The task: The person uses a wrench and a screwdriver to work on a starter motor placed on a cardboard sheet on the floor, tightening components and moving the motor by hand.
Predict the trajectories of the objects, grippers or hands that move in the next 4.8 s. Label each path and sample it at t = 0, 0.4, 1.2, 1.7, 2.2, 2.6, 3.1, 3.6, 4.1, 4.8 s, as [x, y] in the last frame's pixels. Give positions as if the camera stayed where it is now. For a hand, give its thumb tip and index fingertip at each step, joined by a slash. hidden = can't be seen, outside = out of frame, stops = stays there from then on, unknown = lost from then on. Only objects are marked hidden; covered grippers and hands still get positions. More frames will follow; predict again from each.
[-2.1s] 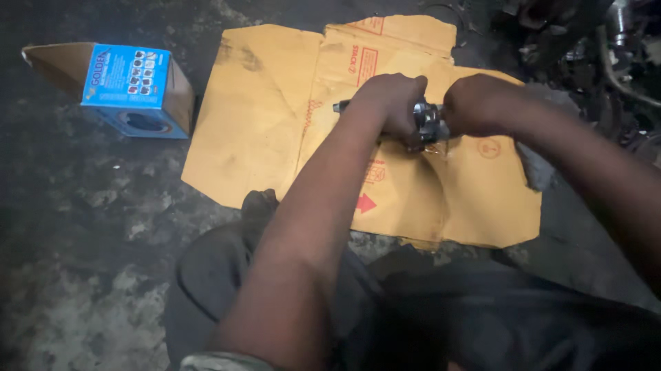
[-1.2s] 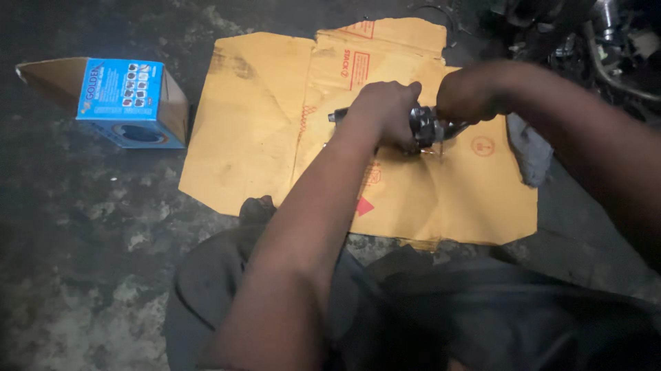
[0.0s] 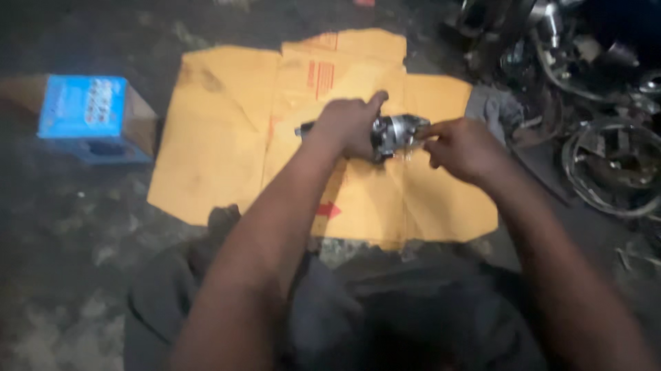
small silver wrench: [415, 138] [404, 131] [401, 129] [402, 130] [402, 131] [409, 128] [407, 125] [404, 126] hidden hidden
left hand: [375, 162]/[384, 94] [375, 158]/[382, 98] [375, 159]/[378, 108] [378, 152]/[380, 102] [376, 157]/[380, 105] [376, 159]/[383, 102] [379, 149]/[384, 98] [376, 156]/[381, 99] [381, 154]/[385, 99] [382, 143]/[389, 103]
right hand: [425, 142]/[420, 137] [409, 135]/[404, 134] [407, 130]/[411, 128] [407, 131]/[410, 131] [409, 127]/[413, 126] [411, 124]/[415, 126] [413, 124]/[420, 124] [410, 126]/[414, 124] [432, 135]/[434, 136] [421, 137]/[433, 140]

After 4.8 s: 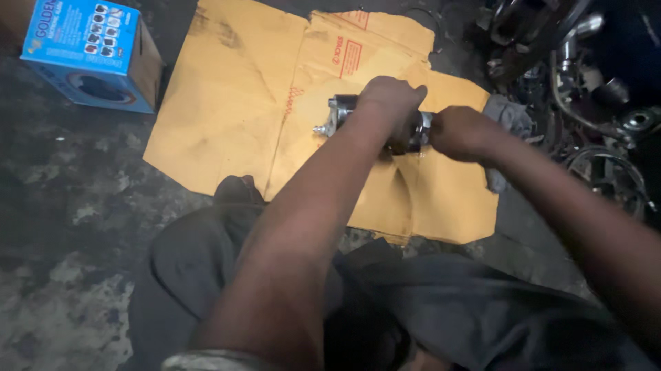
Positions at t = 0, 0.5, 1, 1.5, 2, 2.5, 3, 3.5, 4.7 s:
small silver wrench: hidden hidden hidden [441, 129] [458, 146] [439, 135] [431, 142] [426, 130] [426, 133]
left hand: [396, 138]/[409, 99] [396, 147]/[406, 113] [400, 143]/[405, 112] [394, 149]/[404, 115] [398, 149]/[403, 111] [392, 153]/[401, 113] [392, 150]/[405, 110] stops
right hand: [438, 138]/[445, 143] [434, 143]/[444, 143] [433, 138]/[437, 134] [430, 123]/[431, 125] [533, 124]/[512, 158] [482, 95]/[475, 128] [456, 130]/[441, 154] [464, 85]/[453, 119] [466, 106]/[458, 140]

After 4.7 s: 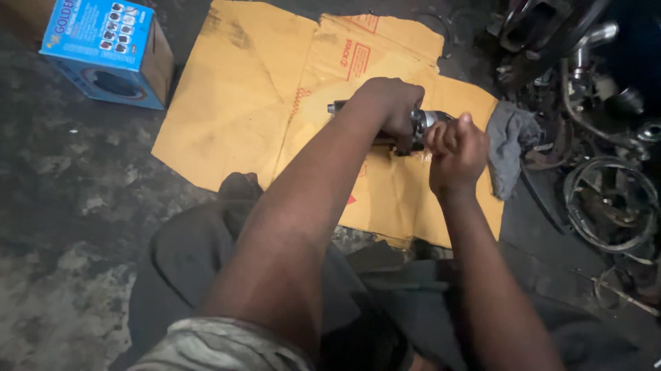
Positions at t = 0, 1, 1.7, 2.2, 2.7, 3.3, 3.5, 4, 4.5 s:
small silver wrench: [429, 139] [430, 143] [433, 141] [427, 141] [419, 138] [411, 149] [408, 152] [453, 144] [434, 129]
right hand: [471, 114]/[460, 148] [471, 124]/[449, 149] [430, 152]/[429, 162] [424, 147]/[426, 157] [412, 143]/[401, 155] [383, 155]/[396, 153] [379, 159]/[393, 154] [460, 151]/[447, 149] [439, 134]/[438, 131]

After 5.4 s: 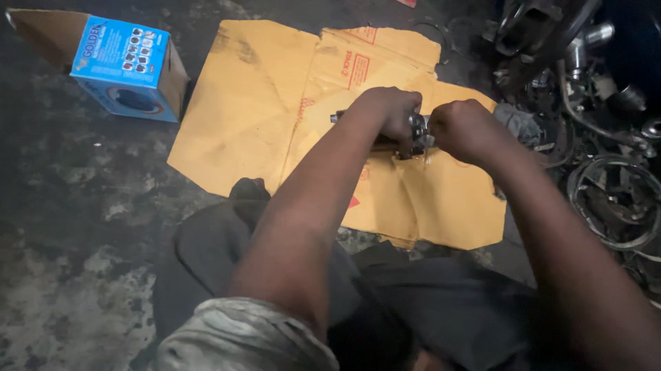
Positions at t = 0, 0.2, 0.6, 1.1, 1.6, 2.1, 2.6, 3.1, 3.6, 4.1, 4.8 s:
small silver wrench: [429, 129] [440, 129] [435, 127] [432, 132] [429, 142] [425, 147] [435, 153] [432, 143] hidden hidden [416, 166]
left hand: [399, 157]/[408, 117] [399, 157]/[410, 115] [401, 158]/[411, 114] [396, 157]/[408, 115] [399, 155]/[408, 115] [403, 150]/[406, 116] [399, 164]/[409, 119] [395, 162]/[407, 120] [401, 160]/[408, 119] [391, 161]/[409, 122] [393, 171]/[420, 120]
right hand: [435, 131]/[433, 130] [448, 123]/[445, 124] [441, 129]/[445, 131] [437, 131]/[439, 131] [438, 153]/[445, 159] [414, 163]/[422, 169] [450, 146]/[448, 150] [438, 144]/[445, 147] [434, 150]/[438, 152] [430, 154]/[435, 159] [416, 180]/[416, 182]

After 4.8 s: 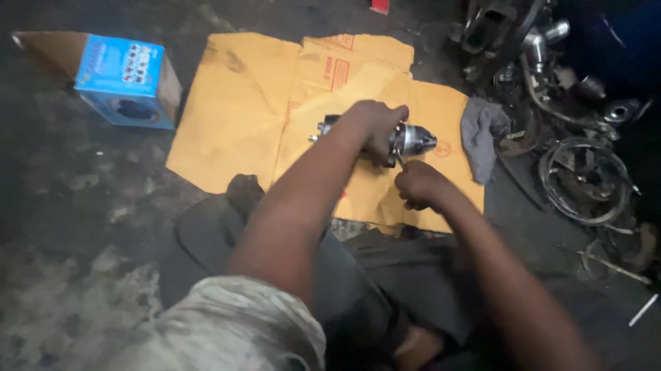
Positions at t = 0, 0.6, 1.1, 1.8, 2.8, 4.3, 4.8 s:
small silver wrench: [401, 162] [387, 160] [412, 151] [407, 151] [404, 146] [405, 140] [407, 150]
left hand: [378, 166]/[400, 119] [379, 148]/[382, 134] [382, 157]/[388, 120] [383, 154]/[391, 121] [385, 153]/[392, 123] [385, 150]/[389, 127] [387, 149]/[390, 121]
right hand: [401, 175]/[402, 177] [385, 175]/[381, 169] [415, 163]/[410, 165] [411, 158]/[413, 161] [409, 150]/[411, 155] [406, 147]/[413, 149] [383, 170]/[386, 168]

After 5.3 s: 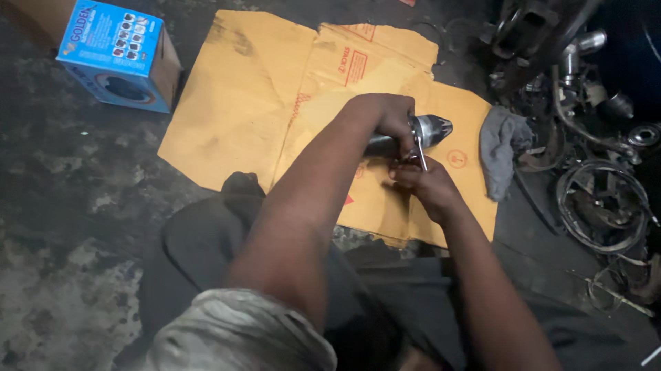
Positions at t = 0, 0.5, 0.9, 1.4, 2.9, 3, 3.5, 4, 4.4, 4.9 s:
small silver wrench: [421, 154] [428, 156] [431, 161] [447, 145] [429, 147] [438, 148] [418, 144] stops
left hand: [400, 154]/[406, 121] [405, 155]/[407, 140] [406, 155]/[410, 125] [405, 155]/[409, 122] [402, 153]/[407, 120] [412, 152]/[410, 103] [375, 169]/[362, 133] [353, 163]/[358, 125] [296, 89]/[293, 91] [339, 145]/[337, 137]
right hand: [398, 174]/[399, 165] [400, 176]/[405, 168] [425, 175]/[420, 168] [455, 155]/[447, 153] [433, 158]/[434, 156] [441, 151]/[439, 150] [423, 148]/[423, 150] [420, 145]/[420, 141] [420, 144]/[415, 148] [421, 142]/[417, 147]

